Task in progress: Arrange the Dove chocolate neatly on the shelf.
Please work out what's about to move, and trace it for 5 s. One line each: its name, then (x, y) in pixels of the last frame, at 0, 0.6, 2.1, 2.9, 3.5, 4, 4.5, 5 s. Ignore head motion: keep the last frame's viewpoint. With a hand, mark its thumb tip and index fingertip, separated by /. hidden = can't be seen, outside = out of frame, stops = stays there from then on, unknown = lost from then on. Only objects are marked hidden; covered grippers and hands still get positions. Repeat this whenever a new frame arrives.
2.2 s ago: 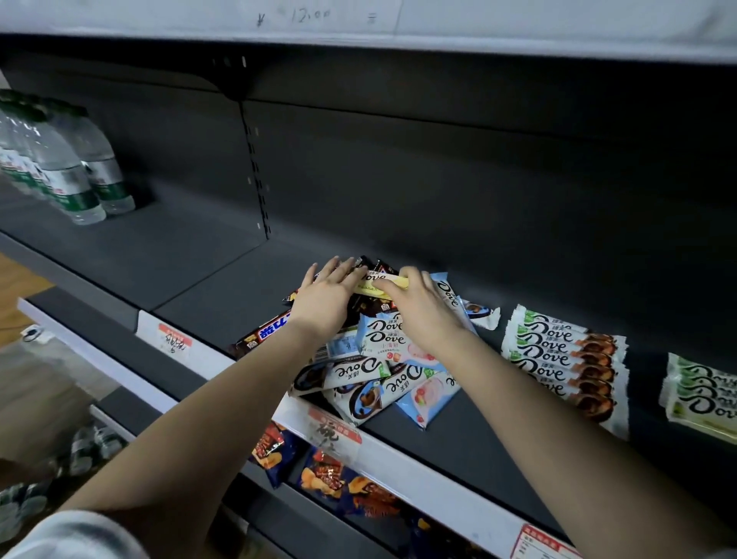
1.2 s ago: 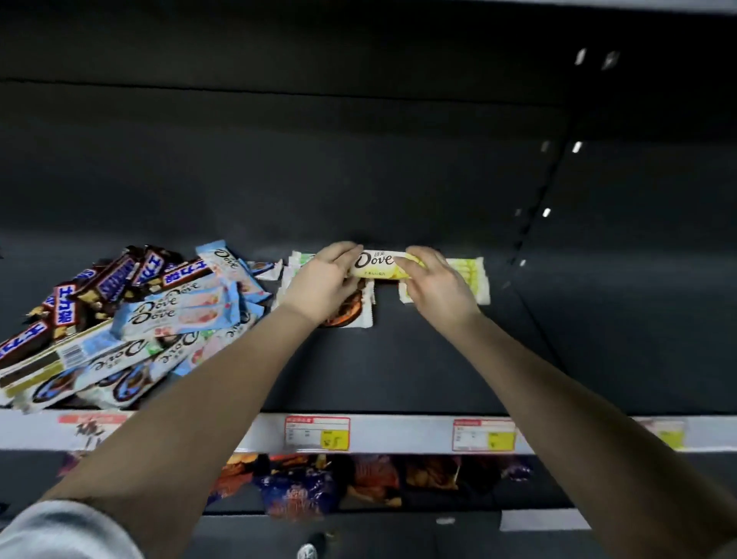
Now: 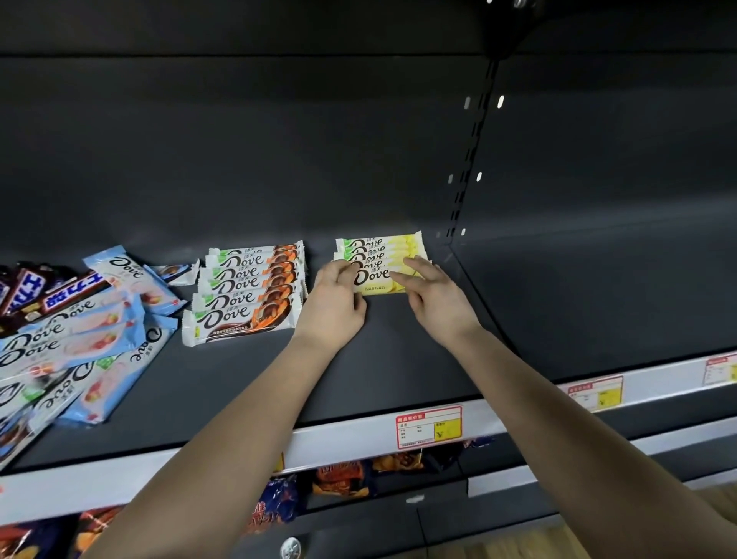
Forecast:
blue and pink Dove bar: (67, 349) (67, 349) (67, 349) (67, 349) (40, 360) (56, 321) (359, 272) (482, 299)
left hand: (354, 292)/(351, 261) (360, 291)/(351, 267) (268, 296)/(252, 272) outside outside (14, 357)/outside (338, 296)/(335, 258) (479, 315)/(475, 287)
right hand: (414, 287)/(394, 272) (404, 287)/(401, 258) (284, 299)/(281, 280) (69, 364)/(71, 327) (66, 374)/(43, 336) (85, 348)/(63, 303) (381, 293)/(370, 257) (518, 317)/(505, 285)

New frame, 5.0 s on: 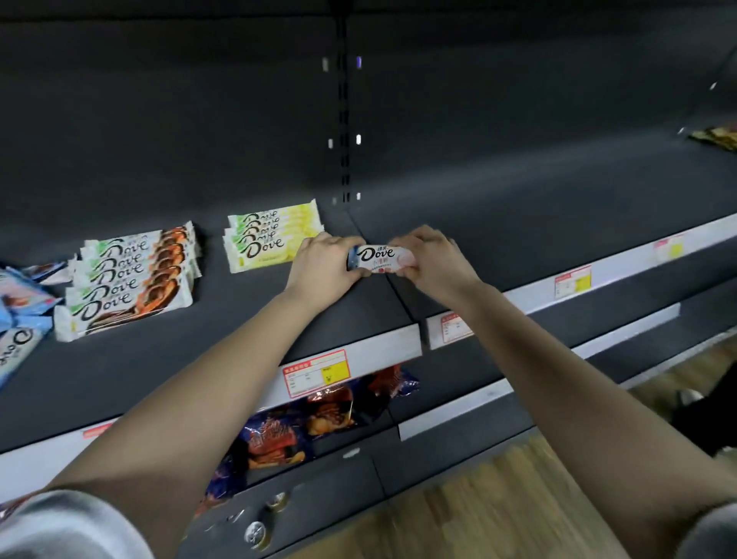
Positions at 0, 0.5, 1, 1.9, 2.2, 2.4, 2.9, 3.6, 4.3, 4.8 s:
blue and pink Dove bar: (381, 257) (393, 244) (376, 220) (360, 207) (372, 202) stops
left hand: (368, 269)/(363, 244) (377, 254)/(367, 228) (356, 234)/(347, 198) (354, 238)/(361, 214) (328, 241)/(332, 229) (265, 241)/(268, 229) outside/(1, 282) outside outside outside
right hand: (403, 266)/(391, 239) (424, 243)/(414, 221) (406, 216)/(397, 196) (376, 208)/(373, 201) (351, 196)/(344, 191) (298, 206)/(290, 197) (64, 249)/(54, 238) outside outside outside

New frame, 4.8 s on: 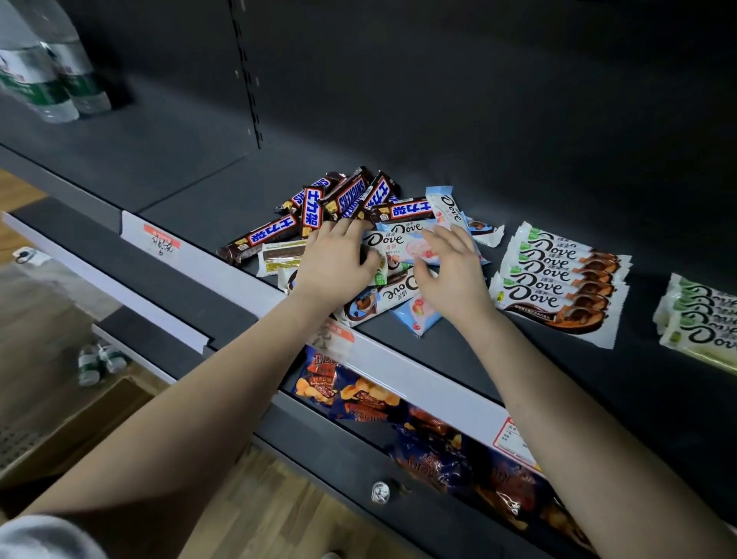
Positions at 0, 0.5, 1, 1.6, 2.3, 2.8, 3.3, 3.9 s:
blue and pink Dove bar: (397, 242) (403, 242) (401, 244) (396, 244) (430, 201) (647, 255) outside outside
left hand: (373, 245)/(367, 223) (369, 245)/(369, 225) (364, 240)/(358, 214) (348, 231)/(348, 209) (377, 183)/(384, 181) (572, 216)/(585, 208) outside outside
right hand: (418, 258)/(424, 230) (423, 258)/(428, 226) (431, 260)/(429, 223) (425, 260)/(422, 228) (461, 228)/(464, 197) (686, 292)/(688, 254) outside outside

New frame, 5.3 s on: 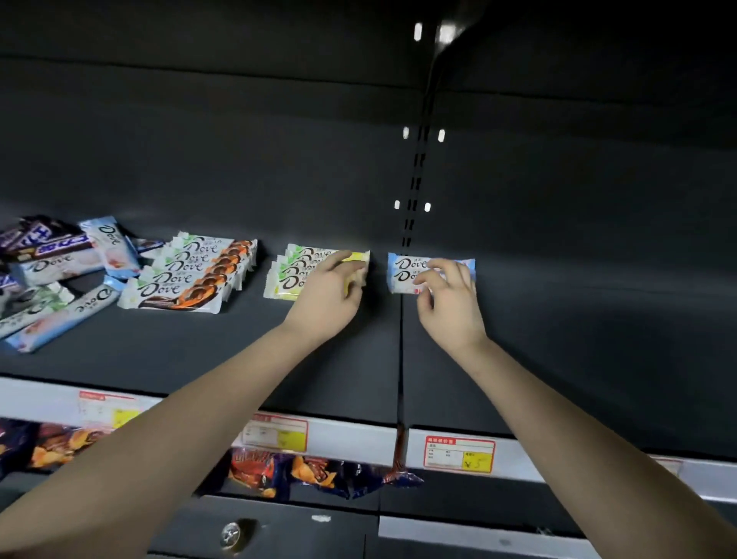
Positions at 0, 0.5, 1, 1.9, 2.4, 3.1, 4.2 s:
blue and pink Dove bar: (67, 316) (67, 316) (67, 316) (67, 316) (67, 316) (84, 309) (80, 304)
left hand: (351, 282)/(361, 261) (96, 278)/(115, 251) outside outside outside (117, 309)/(119, 284) (93, 311)/(90, 263)
right hand: (428, 292)/(418, 287) (219, 264)/(203, 257) (8, 299)/outside outside outside (115, 269)/(113, 251) (93, 307)/(92, 278)

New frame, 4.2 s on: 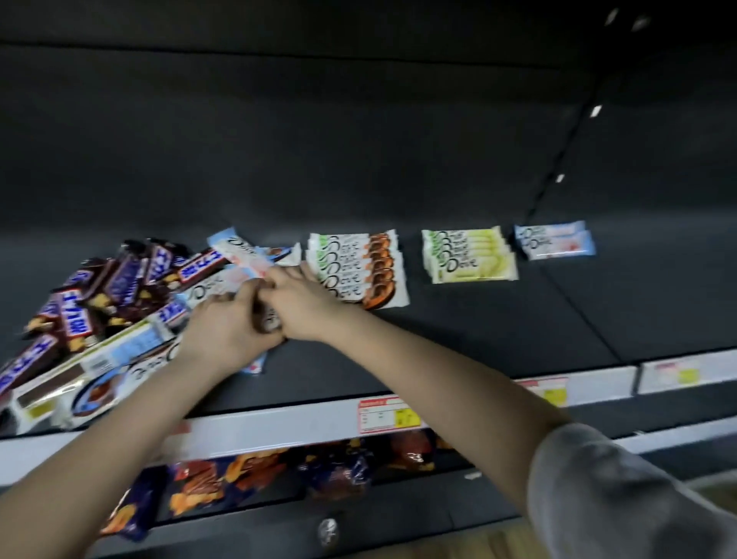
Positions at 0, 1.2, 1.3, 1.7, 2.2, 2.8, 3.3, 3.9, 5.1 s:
blue and pink Dove bar: (265, 323) (364, 250) (399, 247) (542, 246) (598, 260) (587, 253) (586, 255) (610, 237) (568, 255)
left hand: (286, 327)/(259, 278) (347, 266)/(351, 229) (372, 263)/(376, 226) (502, 258)/(510, 228) (570, 265)/(567, 246) (560, 263)/(547, 239) (546, 261)/(541, 232) (614, 265)/(588, 269) (542, 260)/(539, 237)
right hand: (279, 323)/(261, 294) (386, 254)/(379, 235) (420, 251)/(412, 232) (550, 262)/(540, 232) (621, 272)/(597, 245) (609, 270)/(601, 236) (600, 261)/(602, 234) (608, 246)/(614, 236) (599, 263)/(589, 233)

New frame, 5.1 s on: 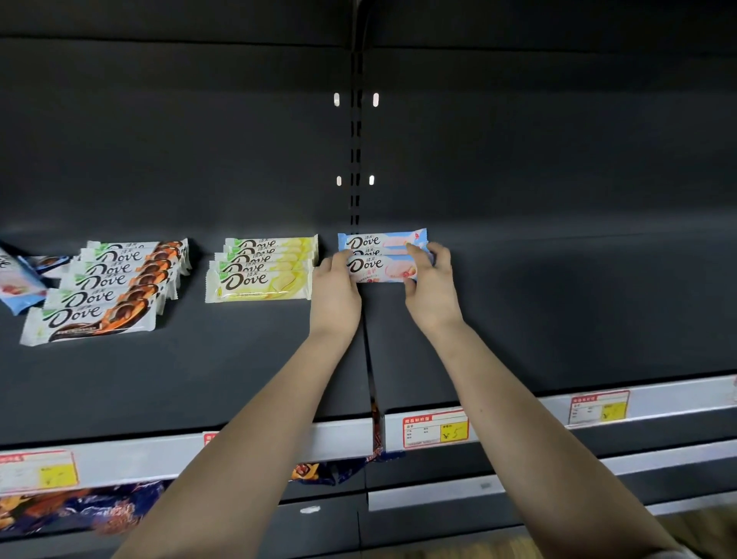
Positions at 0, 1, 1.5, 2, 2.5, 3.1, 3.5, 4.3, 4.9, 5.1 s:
blue and pink Dove bar: (16, 280) (16, 280) (16, 280) (16, 280) (16, 280) outside (36, 267) (20, 249) (197, 231) (285, 239)
left hand: (342, 276)/(346, 248) (362, 277)/(353, 277) (365, 274)/(363, 270) (186, 277)/(188, 260) outside outside outside outside (130, 247)/(131, 205) (220, 253)/(232, 214)
right hand: (415, 279)/(408, 244) (398, 282)/(397, 259) (385, 269)/(377, 244) (231, 252)/(227, 232) outside outside (4, 289)/(14, 246) (26, 269)/outside (211, 259)/(186, 225) (300, 270)/(282, 237)

